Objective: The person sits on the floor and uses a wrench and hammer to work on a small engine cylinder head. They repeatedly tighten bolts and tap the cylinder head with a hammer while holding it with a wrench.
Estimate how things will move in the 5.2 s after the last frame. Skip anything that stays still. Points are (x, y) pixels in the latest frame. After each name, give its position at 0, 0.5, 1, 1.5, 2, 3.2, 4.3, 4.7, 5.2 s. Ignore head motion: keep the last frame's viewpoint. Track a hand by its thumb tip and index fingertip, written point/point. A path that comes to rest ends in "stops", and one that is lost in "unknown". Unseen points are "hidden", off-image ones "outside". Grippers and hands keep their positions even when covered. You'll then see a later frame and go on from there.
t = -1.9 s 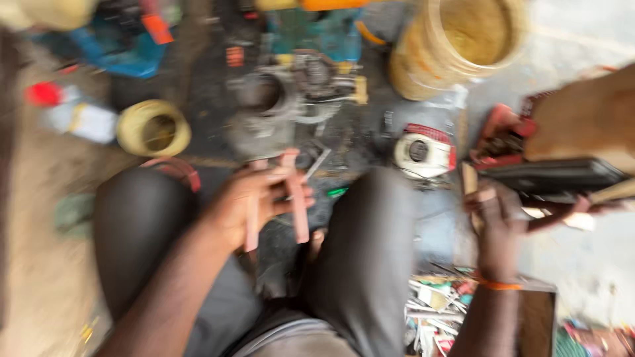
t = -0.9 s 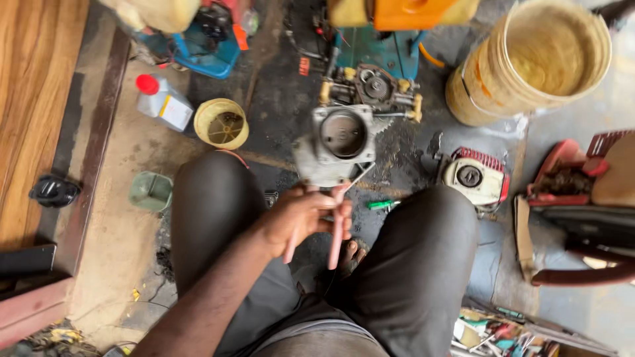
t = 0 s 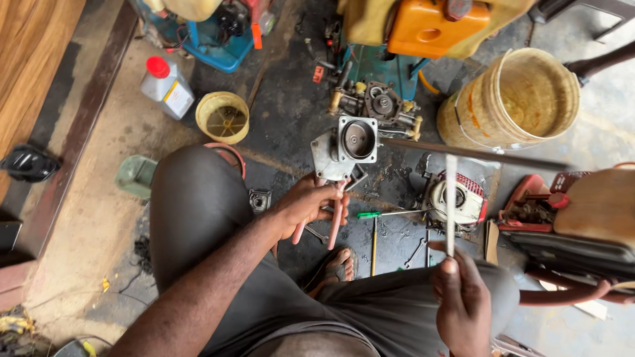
silver metal engine housing (cylinder head): (346, 148) (349, 141) (356, 146) (358, 151) (362, 165) (374, 169) (362, 168) (356, 170) (365, 171)
pink-handled pliers: (320, 211) (326, 208) (326, 214) (328, 216) (328, 229) (331, 235) (325, 231) (316, 228) (322, 236)
long T-handle socket wrench: (450, 193) (422, 175) (425, 186) (427, 196) (504, 219) (437, 242) (423, 210) (434, 232) (443, 232)
left hand: (340, 187)/(343, 187) (345, 181)/(351, 180) (347, 188)/(352, 185) (350, 195)/(354, 197) (353, 200)/(354, 215) (357, 213)/(358, 226) (352, 206)/(353, 218) (344, 207)/(344, 213) (352, 211)/(350, 224)
right hand: (445, 265)/(435, 249) (445, 239)/(437, 232) (548, 264)/(545, 241) (450, 250)/(451, 232) (472, 279)/(468, 259) (458, 272)/(456, 257) (457, 273)/(449, 262) (455, 273)/(455, 261) (500, 305)/(492, 275)

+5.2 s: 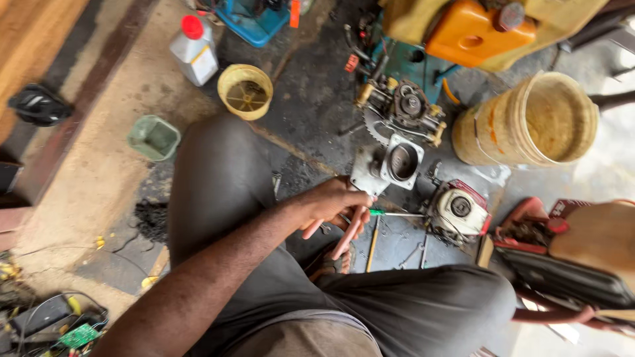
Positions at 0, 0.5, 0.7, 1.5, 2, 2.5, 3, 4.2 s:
silver metal engine housing (cylinder head): (388, 166) (392, 182) (396, 176) (336, 141) (320, 140) (326, 144) (342, 141) (369, 170)
pink-handled pliers: (336, 221) (339, 233) (342, 230) (318, 202) (301, 203) (303, 205) (311, 192) (322, 225)
long T-handle socket wrench: (461, 233) (465, 234) (448, 225) (401, 199) stops
two-pronged steel rod wrench: hidden hidden hidden (361, 180) (361, 180) (363, 168) (411, 159) hidden
left hand: (369, 201)/(365, 214) (371, 217)/(368, 227) (373, 212)/(371, 222) (337, 179)/(337, 184) (321, 178)/(322, 178) (324, 181)/(327, 185) (333, 176)/(329, 170) (349, 206)/(353, 210)
right hand: (497, 306)/(492, 279) (466, 294)/(455, 276) (536, 318)/(523, 298) (391, 210)/(383, 211) (373, 216)/(379, 222) (331, 190)/(332, 200) (382, 200)/(371, 206) (390, 206)/(415, 143)

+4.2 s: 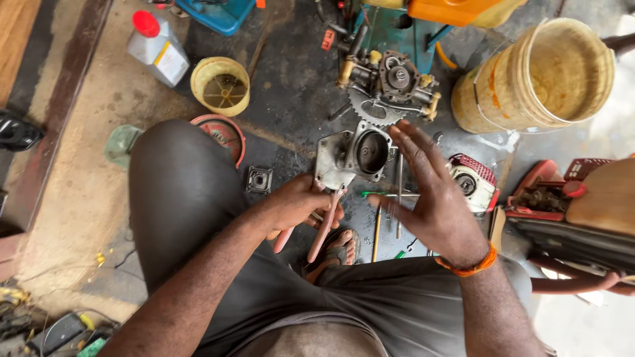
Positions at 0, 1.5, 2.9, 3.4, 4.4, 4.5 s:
silver metal engine housing (cylinder head): (354, 156) (343, 142) (308, 134) (308, 144) stops
pink-handled pliers: (311, 220) (304, 206) (291, 158) (289, 162) stops
two-pronged steel rod wrench: hidden hidden (345, 162) (350, 165) (297, 175) (297, 175)
left hand: (336, 197)/(342, 200) (321, 192)/(324, 187) (300, 156)/(296, 155) (293, 172)/(283, 158) stops
right hand: (373, 197)/(391, 125) (370, 156)/(371, 143) (336, 182)/(333, 191) (340, 183)/(336, 192) (306, 158)/(316, 131) (303, 161)/(313, 133)

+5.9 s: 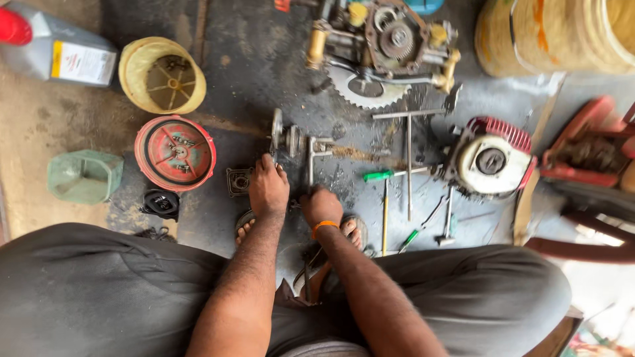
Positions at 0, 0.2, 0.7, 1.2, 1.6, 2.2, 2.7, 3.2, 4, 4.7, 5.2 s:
silver metal engine housing (cylinder head): (285, 136) (281, 137) (275, 137) (270, 138) (271, 139) (277, 137) (280, 135) (283, 136) (278, 136) stops
two-pronged steel rod wrench: (311, 174) (329, 168) (332, 163) (323, 161) (324, 164) (334, 164) (333, 160) (320, 143) (321, 145) (320, 207) (318, 200)
right hand: (304, 190)/(312, 191) (324, 184)/(328, 189) (321, 171)/(307, 181) (313, 171)/(300, 182) (314, 169)/(307, 183) (330, 160)/(313, 164) (328, 156)/(327, 169) (326, 139)/(328, 149) (315, 137)/(320, 144) (303, 152)/(317, 150) (284, 130)/(290, 128)

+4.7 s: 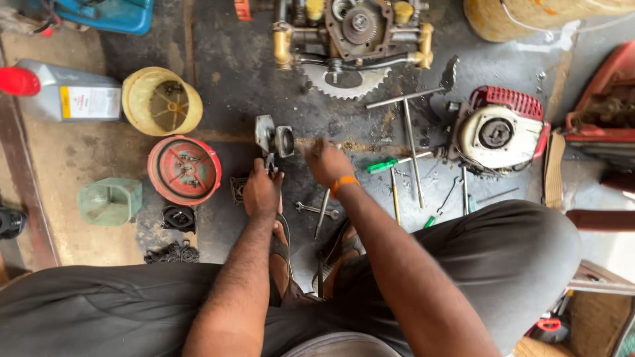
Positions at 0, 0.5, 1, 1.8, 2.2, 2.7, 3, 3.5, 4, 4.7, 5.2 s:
silver metal engine housing (cylinder head): (274, 138) (274, 138) (272, 145) (274, 147) (275, 146) (274, 148) (277, 146) (286, 143) (287, 142) (293, 150) (290, 152)
pink-handled pliers: (271, 171) (272, 169) (273, 174) (272, 173) (273, 172) (273, 173) (277, 172) (276, 163) (277, 163) (285, 173) (281, 175)
two-pronged steel rod wrench: (325, 201) (324, 194) (324, 194) (332, 176) (323, 167) (311, 165) (315, 164) (318, 162) (301, 165) (311, 163) (307, 160)
left hand: (283, 170)/(264, 165) (282, 171)/(266, 164) (278, 170)/(265, 164) (281, 168)/(264, 163) (279, 166)/(263, 165) (280, 167)/(261, 163) (282, 164)/(260, 158) (278, 167)/(271, 159) (278, 168)/(272, 161) (285, 167)/(275, 164) (286, 164)/(276, 171)
right hand: (300, 150)/(317, 146) (279, 131)/(287, 128) (280, 148)/(283, 125) (317, 190)/(331, 192) (315, 171)/(323, 176) (308, 174)/(315, 178) (309, 173)/(314, 172) (332, 188)/(328, 173) (311, 169)/(322, 175) (322, 187)/(334, 200) (316, 187)/(325, 201)

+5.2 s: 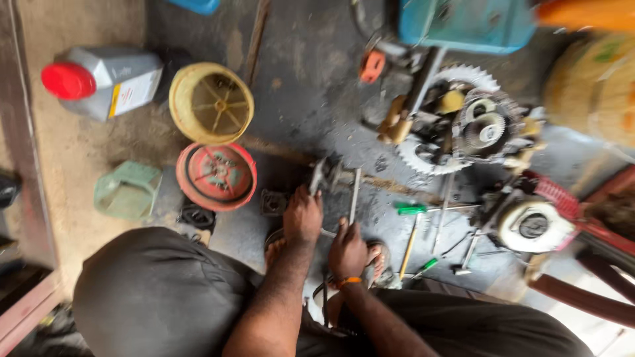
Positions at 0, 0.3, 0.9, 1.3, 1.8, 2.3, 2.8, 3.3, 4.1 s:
silver metal engine housing (cylinder head): (326, 175) (329, 172) (318, 163) (330, 160) (365, 268) (375, 299) (366, 173) (334, 161) (318, 157)
pink-handled pliers: (313, 195) (314, 193) (308, 187) (314, 207) (308, 307) (341, 344) (335, 201) (314, 183) (302, 184)
two-pronged steel rod wrench: (353, 203) (361, 196) (367, 217) (391, 238) outside outside outside outside (451, 262)
left hand: (320, 187)/(308, 189) (318, 185)/(308, 187) (320, 182)/(302, 172) (334, 190)/(321, 173) (333, 290)/(317, 267) outside/(337, 321) (354, 215)/(340, 187) (323, 185)/(312, 187) (310, 190)/(297, 192)
right hand: (344, 218)/(347, 229) (351, 201)/(357, 202) (347, 201)/(350, 207) (355, 194)/(364, 197) (368, 327)/(411, 273) (386, 330)/(390, 287) (385, 193)/(381, 187) (354, 197)/(365, 195) (356, 211)/(358, 208)

